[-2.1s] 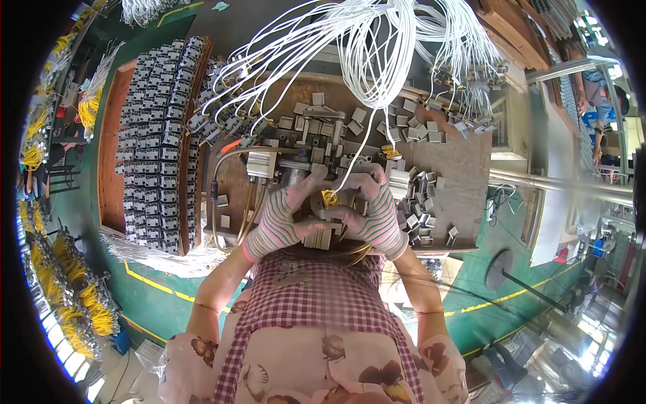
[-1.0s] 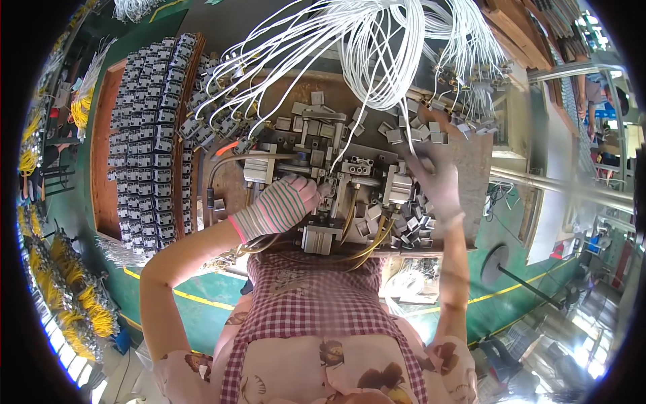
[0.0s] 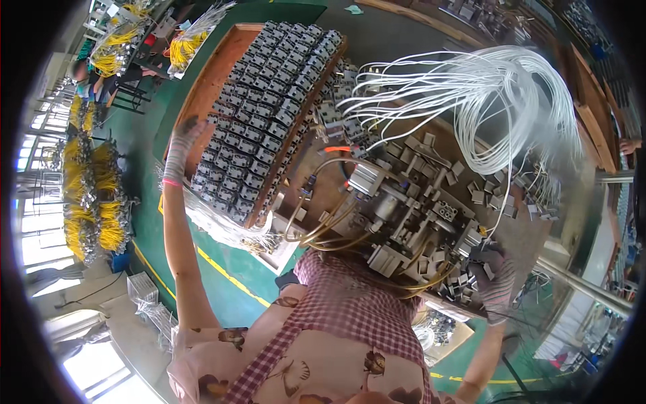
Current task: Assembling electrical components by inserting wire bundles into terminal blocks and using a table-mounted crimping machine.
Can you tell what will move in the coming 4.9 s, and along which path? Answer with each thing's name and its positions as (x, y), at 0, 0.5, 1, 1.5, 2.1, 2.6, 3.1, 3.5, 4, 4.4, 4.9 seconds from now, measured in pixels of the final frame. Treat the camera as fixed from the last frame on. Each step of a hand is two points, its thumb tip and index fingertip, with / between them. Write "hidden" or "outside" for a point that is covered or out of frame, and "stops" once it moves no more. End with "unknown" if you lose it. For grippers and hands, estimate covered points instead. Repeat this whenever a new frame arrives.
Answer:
white cable with yellow connector: (505, 197) (504, 209) (470, 208) (453, 190) (444, 184) (453, 181) (409, 126) stops
white cable with yellow connector: hidden hidden (502, 198) (502, 198) (499, 194) (528, 211) (510, 198) (513, 200) (487, 209) (472, 214) (460, 202)
gray terminal block: hidden (201, 113) (405, 234) (408, 225) (401, 224) (411, 212) (361, 149) stops
gray terminal block: hidden hidden hidden hidden hidden hidden hidden (213, 112) (401, 225) (420, 245) (411, 242)
left hand: (200, 121)/(199, 116) (198, 124)/(207, 104) (413, 261)/(434, 208) (410, 238)/(413, 213) (388, 228)/(405, 219) (422, 223)/(429, 191) (238, 84)/(233, 74) (216, 106)/(218, 103) (387, 248)/(407, 196) (411, 274)/(432, 202) (405, 256)/(412, 222)
right hand: (474, 271)/(479, 260) (472, 272)/(482, 249) (421, 249)/(438, 230) (401, 248)/(429, 213) (489, 223)/(502, 214) (499, 263)/(509, 254) (477, 263)/(481, 255) (473, 266)/(483, 256) (430, 257)/(452, 234) (417, 259)/(438, 235) (401, 268)/(426, 227)

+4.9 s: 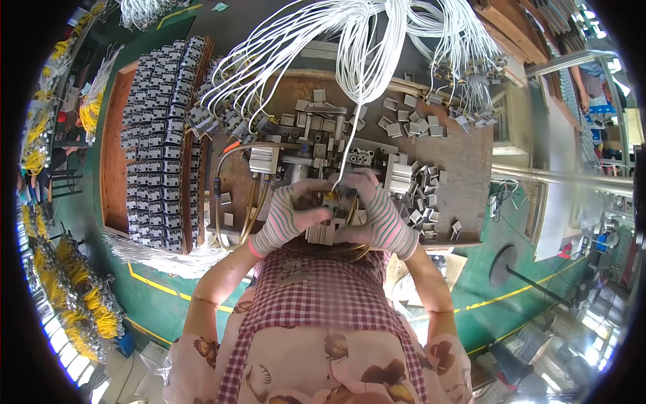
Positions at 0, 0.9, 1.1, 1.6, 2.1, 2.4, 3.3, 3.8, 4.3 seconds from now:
coiled white cable bundle with terminal blocks: (353, 38) (353, 38) (353, 38) (353, 38) (352, 23) (351, 27) (578, 301) (480, 344) (455, 311)
white cable with yellow connector: (350, 141) (335, 124) (340, 124) (313, 94) hidden hidden hidden hidden hidden
gray terminal block: (331, 202) (325, 184) (328, 178) (274, 142) hidden hidden hidden hidden hidden
left hand: (330, 219)/(328, 182) (304, 199)/(326, 181) (309, 192)/(322, 171) (289, 160)/(283, 117) (284, 40)/(284, 17) (288, 51)/(286, 47) (343, 243)/(359, 137) (448, 254)/(484, 230) (398, 189)/(421, 164)
right hand: (334, 232)/(337, 182) (330, 194)/(334, 162) (348, 188)/(352, 158) (383, 143)/(419, 108) (361, 47)/(361, 44) (348, 46)/(342, 55) (564, 375)/(597, 316) (501, 358)/(490, 356) (445, 325)/(444, 318)

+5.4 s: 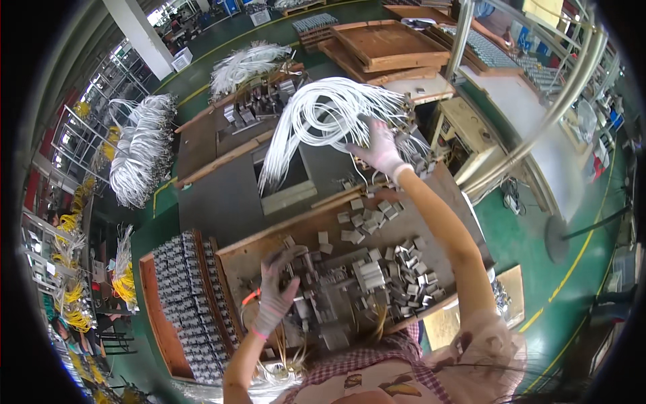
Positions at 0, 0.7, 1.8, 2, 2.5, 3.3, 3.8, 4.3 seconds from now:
coiled white cable bundle with yellow ends: (333, 113) (332, 107) (321, 155) (323, 156) (323, 181) (308, 191) (318, 184) (323, 191)
left hand: (301, 282)/(291, 257) (301, 286)/(291, 266) (314, 145)/(321, 129) (313, 144)/(318, 131) (304, 185)/(311, 170) (281, 190)/(288, 172) (292, 187)/(301, 167) (298, 191)/(307, 171)
right hand: (350, 148)/(362, 118) (343, 98)/(349, 83) (384, 129)/(391, 121) (383, 125)/(386, 122) (371, 140)/(372, 133) (358, 147)/(354, 144) (368, 156)/(370, 151) (356, 144)/(365, 147)

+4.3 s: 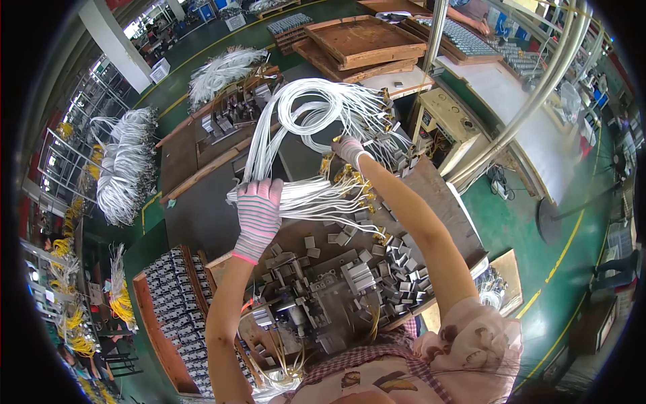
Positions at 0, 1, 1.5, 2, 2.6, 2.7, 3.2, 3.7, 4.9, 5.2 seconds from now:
coiled white cable bundle with yellow ends: (296, 199) (295, 179) (302, 215) (306, 214) (294, 212) (296, 213) (293, 215) (304, 219) (317, 181) (328, 184)
left hand: (271, 201)/(277, 181) (266, 176)/(271, 151) (276, 207)/(280, 195) (283, 220)/(289, 191) (349, 202)/(349, 197) (351, 206)/(354, 199) (339, 210)/(338, 205) (331, 234)/(338, 210) (300, 157)/(303, 144) (314, 164)/(316, 148)
right hand: (326, 145)/(336, 148) (330, 200)/(329, 154) (368, 170)/(369, 166) (359, 160)/(359, 163) (350, 160)/(349, 161) (355, 161)/(358, 160) (346, 175)/(347, 173) (369, 157)/(371, 142) (372, 212)/(365, 203) (385, 228)/(377, 212)

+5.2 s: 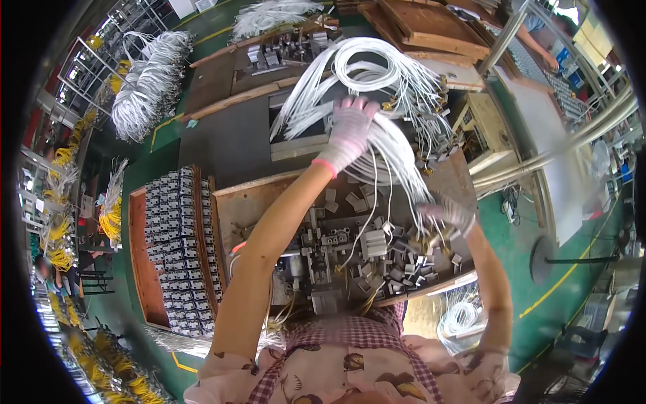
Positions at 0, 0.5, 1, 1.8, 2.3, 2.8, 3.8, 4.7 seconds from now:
coiled white cable bundle with yellow ends: (376, 143) (361, 146) stops
white cable with yellow connector: hidden hidden hidden hidden hidden (394, 192) (356, 206) (354, 206)
gray terminal block: hidden hidden hidden hidden (159, 260) (145, 269) (319, 272) (324, 278)
left hand: (367, 120)/(374, 106) (335, 164)/(316, 127) (354, 226)/(355, 213) (257, 249)/(253, 228) (151, 255)/(156, 254) (137, 277)/(139, 261) (315, 292)/(308, 250) (325, 298)/(317, 258)
right hand: (415, 204)/(408, 188) (426, 210)/(428, 189) (427, 222)/(429, 215) (429, 242)/(424, 234) (398, 254)/(391, 248) (394, 273)/(399, 251) (328, 285)/(327, 263) (328, 288)/(322, 265)

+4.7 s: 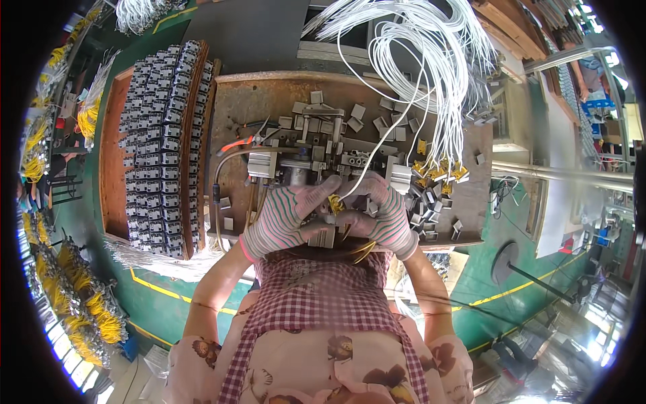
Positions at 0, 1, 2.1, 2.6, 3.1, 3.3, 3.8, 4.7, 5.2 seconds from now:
white cable with yellow connector: (389, 133) (384, 120) (366, 89) (316, 81) stops
white cable with yellow connector: hidden hidden hidden hidden (438, 133) (415, 141) (394, 136) (386, 136) (373, 116)
gray terminal block: (327, 206) (327, 186) (295, 115) (251, 110) stops
gray terminal block: hidden hidden hidden hidden (105, 148) (191, 162) (332, 200) (327, 206) (333, 191)
left hand: (325, 231)/(337, 181) (309, 201)/(323, 182) (304, 117)/(303, 111) (111, 128)/(112, 130) (103, 144)/(104, 136) (171, 178)/(191, 135) (335, 226)/(334, 164) (324, 225)/(329, 172) (334, 201)/(323, 168)
right hand: (339, 220)/(343, 191) (329, 195)/(337, 158) (414, 216)/(419, 203) (411, 199)/(412, 193) (426, 207)/(431, 188) (378, 221)/(387, 187) (351, 219)/(367, 179) (337, 218)/(345, 186) (334, 210)/(338, 165)

